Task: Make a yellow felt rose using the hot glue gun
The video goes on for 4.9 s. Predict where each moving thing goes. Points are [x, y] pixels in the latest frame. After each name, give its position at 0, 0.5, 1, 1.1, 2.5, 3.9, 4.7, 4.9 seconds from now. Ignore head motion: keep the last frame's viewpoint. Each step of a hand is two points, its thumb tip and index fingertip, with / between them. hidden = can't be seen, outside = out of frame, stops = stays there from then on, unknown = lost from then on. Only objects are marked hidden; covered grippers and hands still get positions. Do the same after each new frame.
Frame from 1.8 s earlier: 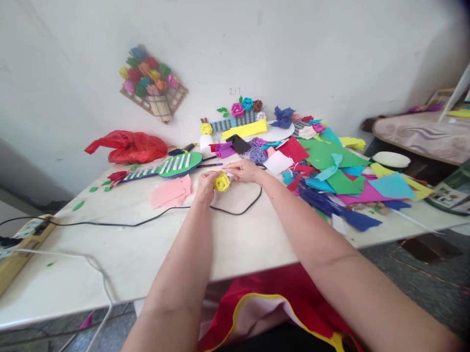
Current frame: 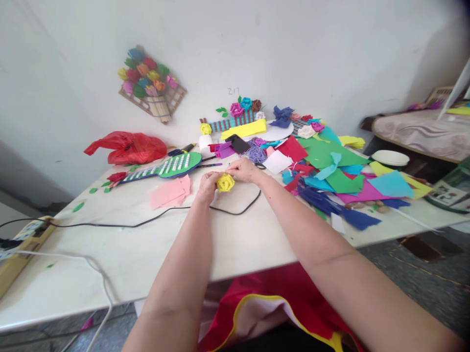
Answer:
left hand: [224, 173]/[222, 176] [227, 171]/[224, 178] [228, 171]/[225, 178] [228, 172]/[224, 178] [222, 169]/[219, 173] [219, 164]/[217, 171] [218, 168]/[218, 172] [219, 170]/[217, 174]
right hand: [228, 173]/[226, 178] [226, 173]/[227, 179] [227, 173]/[226, 176] [227, 172]/[226, 177] [227, 174]/[219, 172] stops

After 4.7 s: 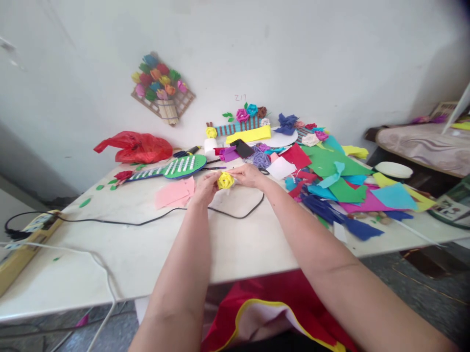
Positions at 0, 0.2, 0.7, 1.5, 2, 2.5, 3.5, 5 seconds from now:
yellow felt rose: [226, 181] [226, 182] [224, 181] [226, 184] [225, 178] [224, 177] [218, 175] [213, 174]
white hot glue gun: [227, 191] [227, 191] [227, 191] [227, 191] [227, 191] [227, 191] [227, 191] [230, 181]
left hand: [224, 172]/[223, 175] [224, 174]/[222, 177] [221, 172]/[220, 174] [224, 176]/[222, 178] [227, 179]/[225, 175] [229, 179]/[224, 173] [223, 175]/[219, 170] [216, 173]/[211, 169]
right hand: [232, 176]/[224, 173] [234, 177]/[225, 175] [232, 176]/[224, 174] [232, 178]/[225, 177] [234, 173]/[226, 171] [233, 172]/[224, 169] [237, 173]/[239, 176] [243, 186]/[240, 177]

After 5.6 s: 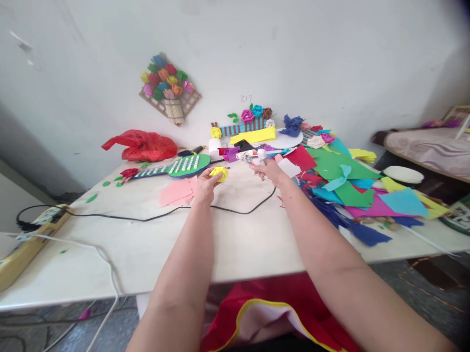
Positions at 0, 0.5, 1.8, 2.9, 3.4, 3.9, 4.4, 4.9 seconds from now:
white hot glue gun: [253, 156] [253, 159] [249, 162] [246, 163] [253, 157] [236, 179] stops
right hand: [248, 167]/[252, 169] [247, 169]/[255, 174] [242, 173]/[254, 176] [244, 173]/[249, 172] [247, 167]/[254, 170] [247, 185]/[242, 175] [241, 167]/[233, 161] [233, 170]/[228, 169]

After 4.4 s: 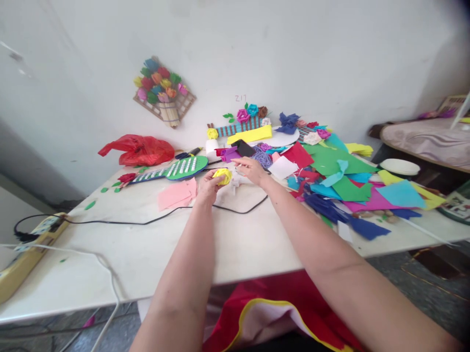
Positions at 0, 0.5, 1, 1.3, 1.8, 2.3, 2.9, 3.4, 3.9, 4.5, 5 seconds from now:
right hand: [238, 167]/[230, 162] [231, 171]/[225, 169] [231, 171]/[225, 171] [231, 172]/[225, 172] [231, 171]/[225, 172] [233, 172]/[224, 169] [238, 157]/[242, 166] [240, 162]/[237, 160] [233, 171]/[232, 169] [226, 180]/[224, 171] [227, 178]/[225, 169]

